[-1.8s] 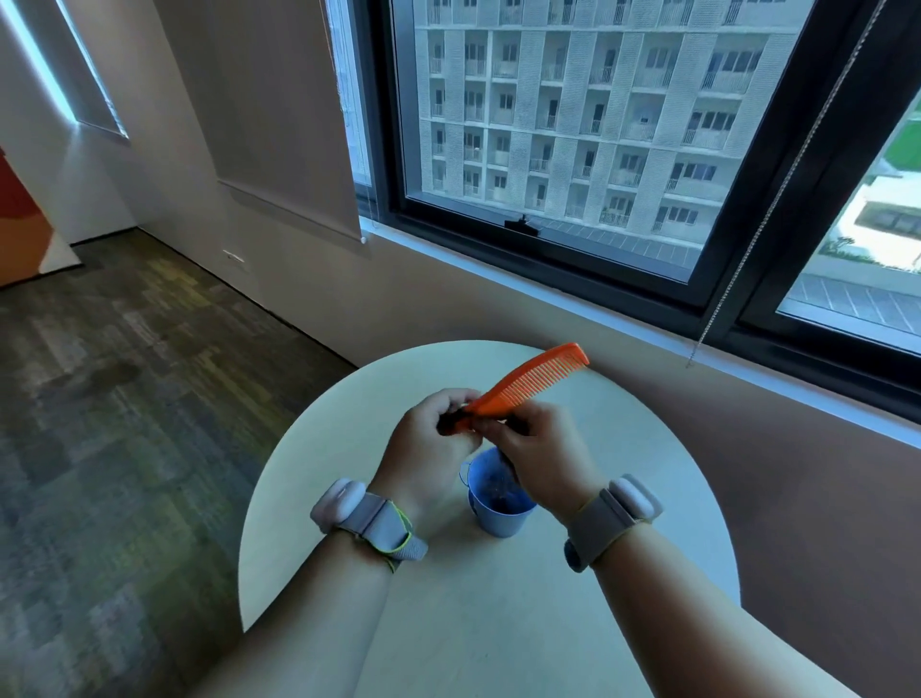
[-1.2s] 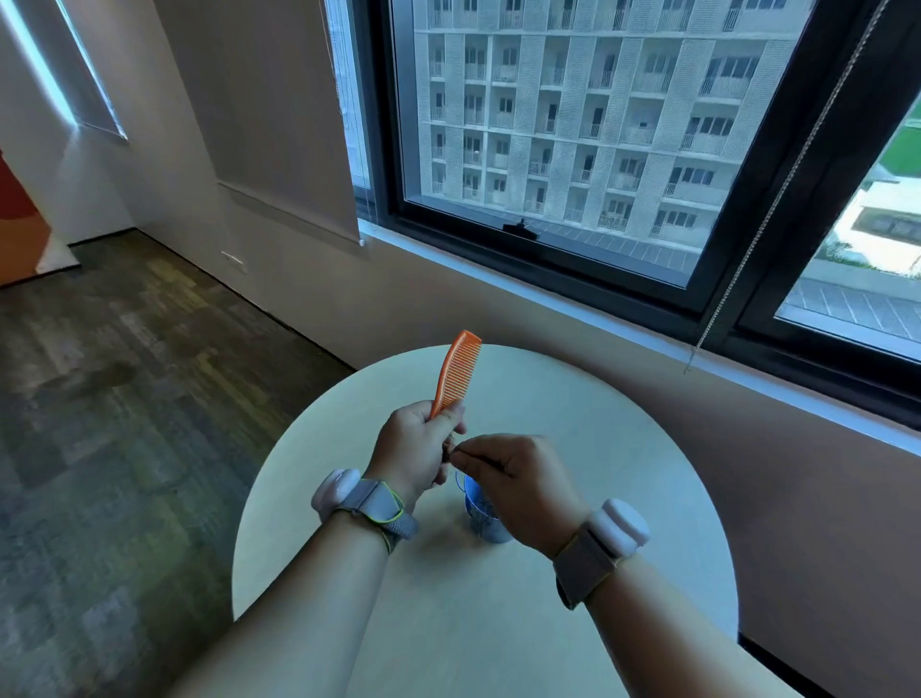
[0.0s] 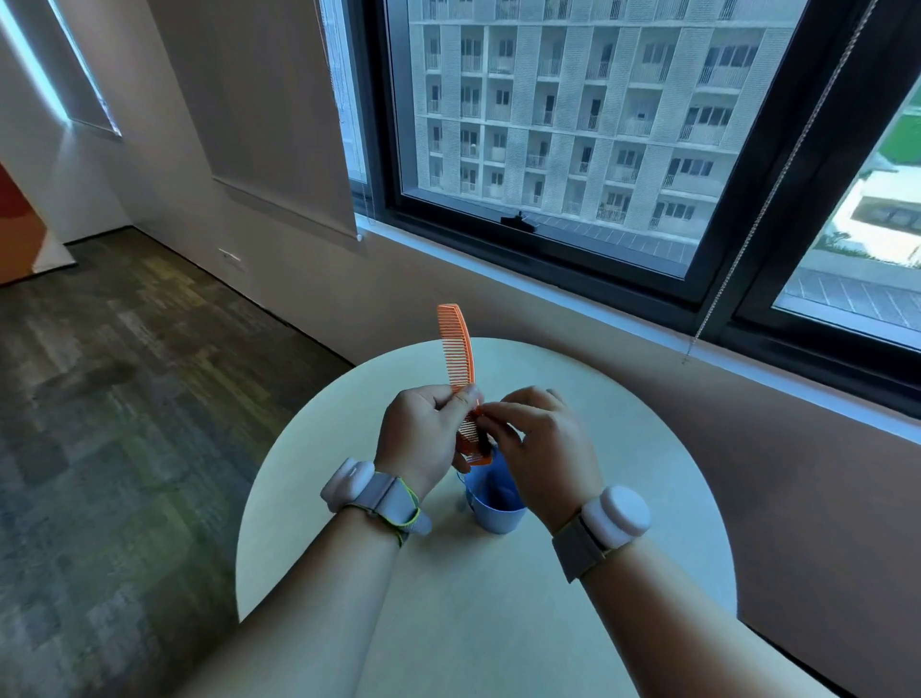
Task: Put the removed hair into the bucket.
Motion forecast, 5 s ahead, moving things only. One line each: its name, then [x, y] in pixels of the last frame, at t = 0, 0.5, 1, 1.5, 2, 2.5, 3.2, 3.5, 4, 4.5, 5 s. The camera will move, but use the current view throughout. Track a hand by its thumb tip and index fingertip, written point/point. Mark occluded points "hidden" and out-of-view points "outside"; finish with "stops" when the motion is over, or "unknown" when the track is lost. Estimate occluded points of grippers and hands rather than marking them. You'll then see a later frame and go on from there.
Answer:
orange comb: [462, 383] [469, 395] [451, 399] [455, 398] [455, 389] [467, 386] [444, 407] [453, 412] [439, 430] [440, 431] [434, 395]
tuft of dark hair: [481, 436] [476, 440] [472, 445] [468, 450] [482, 440] [494, 423] [492, 423] [501, 422] [489, 422] [480, 417] [452, 436]
left hand: [472, 383]/[484, 405] [475, 395]/[465, 436] [455, 403]/[444, 441] [458, 398]/[447, 437] [458, 387]/[474, 407] [466, 386]/[428, 365] [473, 419]/[469, 421] [480, 432]/[476, 440] [496, 440]/[483, 412] [485, 418]/[472, 392] [449, 392]/[432, 384]
right hand: [486, 416]/[477, 406] [487, 426]/[482, 435] [470, 435]/[459, 420] [476, 432]/[467, 441] [494, 435]/[491, 440] [486, 435]/[478, 433] [508, 427]/[494, 422] [520, 415]/[508, 414] [513, 406]/[511, 411] [504, 424]/[506, 436] [478, 440]/[476, 450]

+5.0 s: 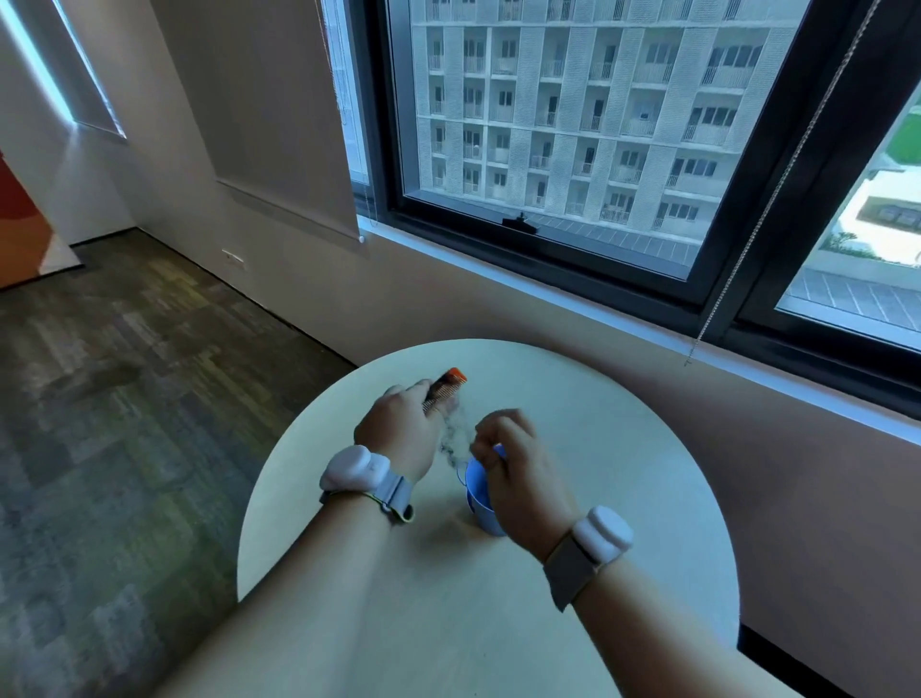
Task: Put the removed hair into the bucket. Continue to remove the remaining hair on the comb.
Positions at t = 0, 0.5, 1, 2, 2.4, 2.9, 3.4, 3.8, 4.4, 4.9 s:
orange comb: [435, 397] [466, 425] [449, 417] [453, 419] [391, 455] [366, 488] [423, 477] [393, 490] [419, 435] [426, 498]
tuft of dark hair: [452, 439] [479, 408] [466, 422] [459, 434] [430, 466] [525, 462] [524, 527] [446, 485] [527, 448] [511, 490]
left hand: [449, 394]/[433, 387] [483, 432]/[472, 383] [459, 425]/[447, 429] [448, 417]/[443, 436] [394, 456]/[382, 469] [362, 496]/[357, 487] [432, 418]/[453, 422] [403, 409]/[434, 439] [429, 432]/[432, 445] [448, 454]/[438, 463]
right hand: [478, 443]/[475, 453] [482, 416]/[481, 421] [483, 438]/[483, 454] [462, 450]/[474, 484] [449, 417]/[454, 453] [533, 337]/[527, 363] [430, 470]/[443, 433] [437, 432]/[443, 461] [522, 362]/[517, 385] [502, 424]/[495, 441]

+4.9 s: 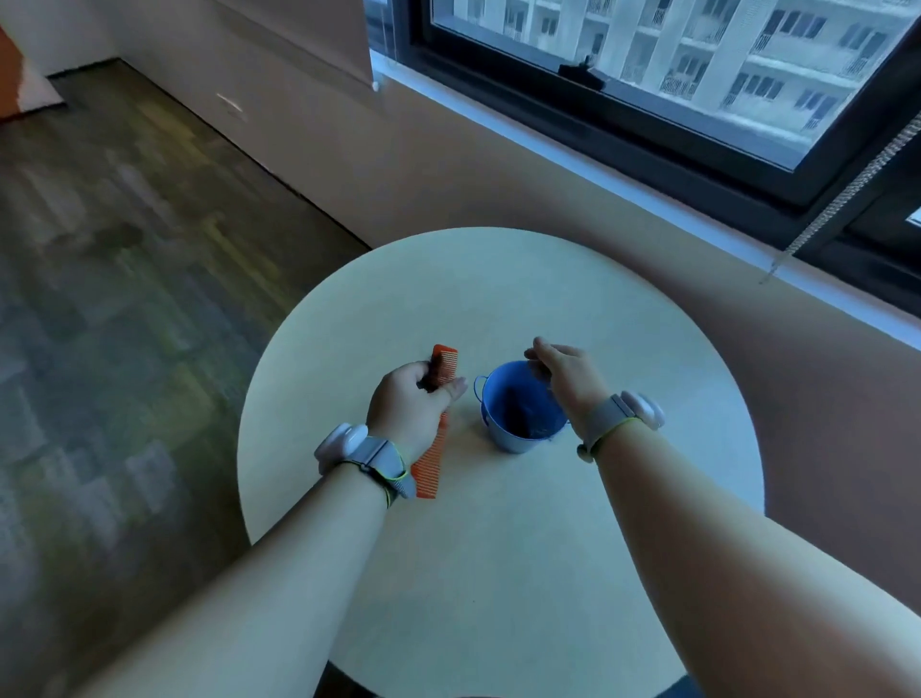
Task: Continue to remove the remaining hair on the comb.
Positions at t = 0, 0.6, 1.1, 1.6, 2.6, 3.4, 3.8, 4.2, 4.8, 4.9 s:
orange comb: [436, 422] [490, 411] [510, 388] [489, 414] [534, 355] [550, 386] [547, 395] [539, 425] [526, 453] [527, 453]
left hand: [466, 374]/[453, 382] [496, 367]/[483, 362] [503, 364]/[507, 368] [489, 354]/[498, 358] [538, 357]/[543, 347] [570, 344]/[551, 320] [508, 322]/[519, 312] [510, 360]/[510, 351] [489, 369]/[485, 376] [490, 367]/[483, 376]
right hand: [533, 341]/[523, 359] [527, 362]/[521, 354] [542, 360]/[529, 354] [540, 356]/[533, 348] [541, 351]/[531, 356] [554, 335]/[553, 354] [517, 378]/[525, 348] [510, 405]/[528, 338] [514, 415]/[518, 377] [516, 413]/[518, 376]

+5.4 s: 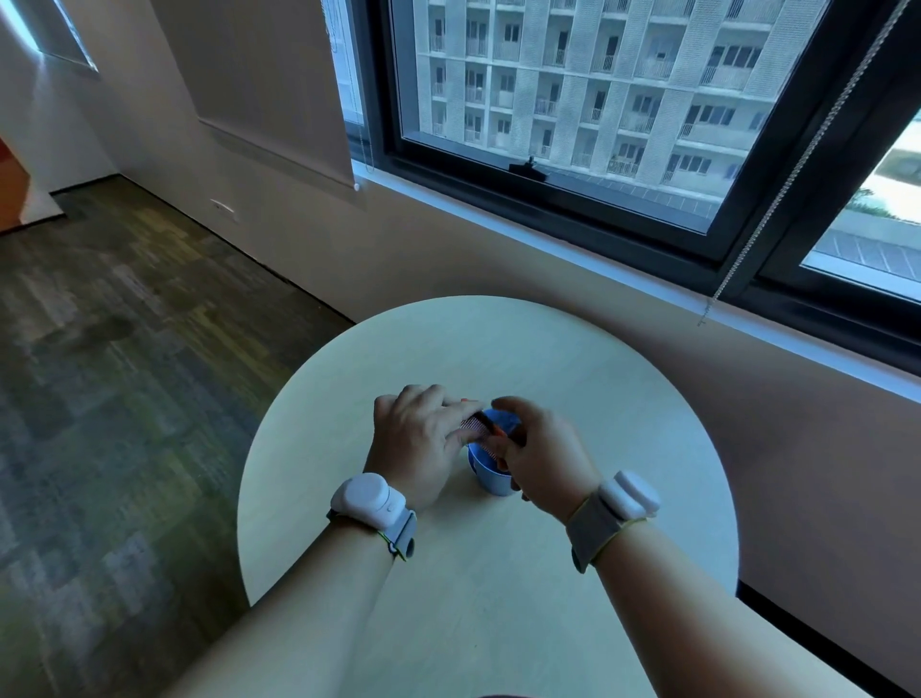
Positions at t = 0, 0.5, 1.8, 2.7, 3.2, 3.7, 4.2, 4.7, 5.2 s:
orange comb: [498, 446] [494, 446] [496, 446] [487, 448] [508, 455] [513, 450] [519, 462] [511, 434] [502, 426]
left hand: [476, 425]/[475, 407] [466, 416]/[470, 419] [473, 412]/[473, 410] [448, 424]/[448, 428] [469, 418]/[475, 424] [492, 399]/[488, 381] [473, 413]/[478, 416] [485, 411]/[474, 411] [489, 417]/[489, 424]
right hand: [481, 433]/[488, 400] [483, 433]/[492, 401] [492, 434]/[494, 402] [513, 463]/[483, 452] [508, 444]/[493, 409] [502, 423]/[506, 386] [501, 439]/[508, 400] [505, 432]/[501, 415] [508, 441]/[495, 435]

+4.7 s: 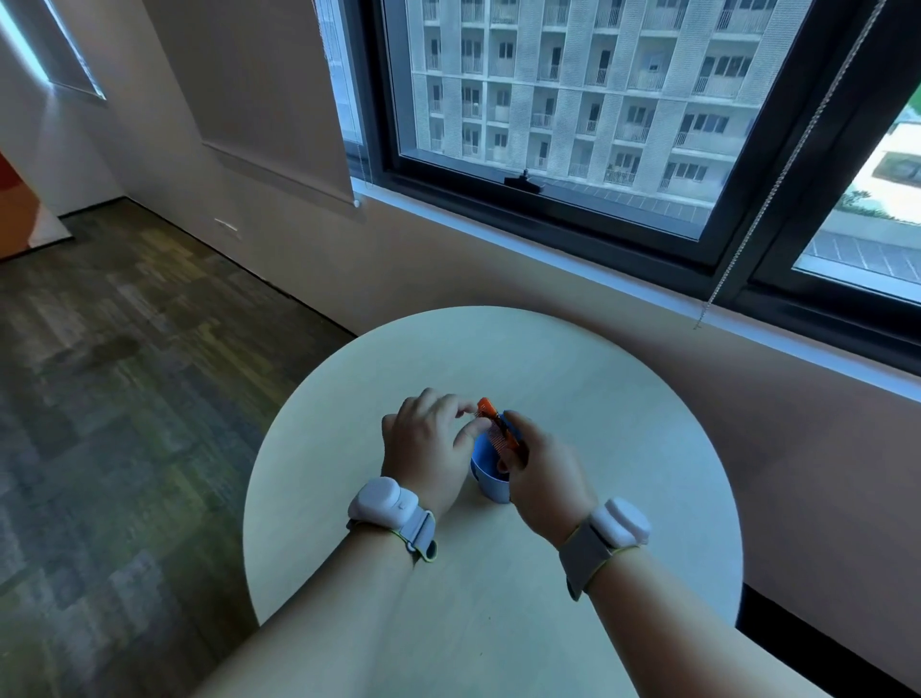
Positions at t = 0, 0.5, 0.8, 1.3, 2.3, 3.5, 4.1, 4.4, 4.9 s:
orange comb: [508, 439] [500, 432] [489, 435] [481, 435] [491, 450] [496, 454] [497, 465] [515, 468] [548, 443]
left hand: [482, 417]/[471, 417] [486, 423]/[486, 430] [467, 428]/[469, 432] [450, 420]/[454, 425] [461, 410]/[461, 425] [481, 438]/[484, 442] [469, 417]/[473, 423] [491, 422]/[490, 430] [482, 394]/[487, 400]
right hand: [502, 438]/[498, 421] [506, 446]/[494, 441] [501, 451]/[482, 436] [495, 446]/[475, 436] [485, 449]/[494, 413] [496, 456]/[492, 454] [510, 451]/[504, 456] [522, 429]/[518, 437] [518, 453]/[508, 459]

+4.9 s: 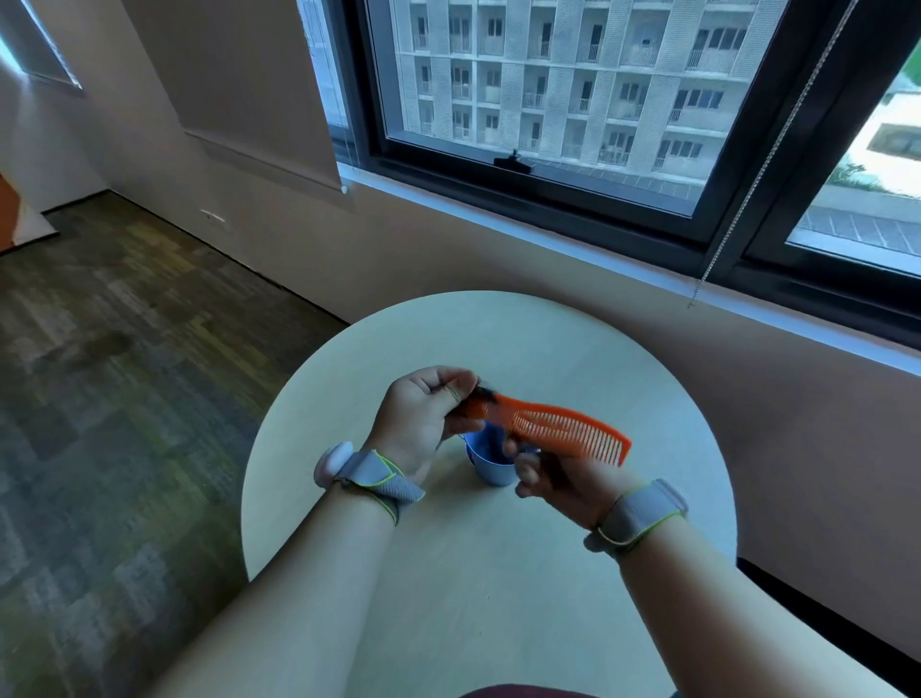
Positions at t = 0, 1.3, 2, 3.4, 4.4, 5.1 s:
orange comb: [540, 425] [514, 387] [508, 401] [525, 384] [476, 406] [454, 403]
left hand: [473, 377]/[477, 383] [477, 397]/[481, 383] [482, 414]/[491, 399] [481, 405]/[478, 396] [460, 434]/[463, 443] [435, 418]/[435, 420]
right hand: [510, 435]/[500, 442] [508, 425]/[509, 434] [500, 405]/[504, 417] [501, 400]/[512, 414] [468, 432]/[488, 429] [447, 423]/[443, 410]

